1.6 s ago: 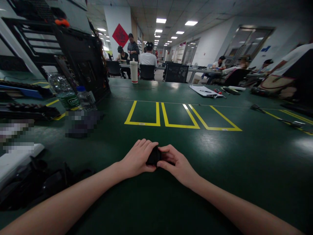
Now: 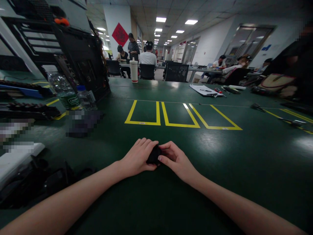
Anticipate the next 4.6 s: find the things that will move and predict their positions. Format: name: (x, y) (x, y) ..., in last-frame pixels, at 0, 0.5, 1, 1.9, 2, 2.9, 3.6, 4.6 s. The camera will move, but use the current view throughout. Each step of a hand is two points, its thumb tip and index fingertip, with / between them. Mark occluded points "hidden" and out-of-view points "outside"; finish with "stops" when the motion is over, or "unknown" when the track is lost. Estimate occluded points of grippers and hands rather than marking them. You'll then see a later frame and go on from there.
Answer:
right hand: (160, 158)/(159, 150) (161, 158)/(160, 152) (160, 163)/(160, 153) (160, 158)/(159, 150) (160, 158)/(159, 150) (160, 164)/(159, 153) stops

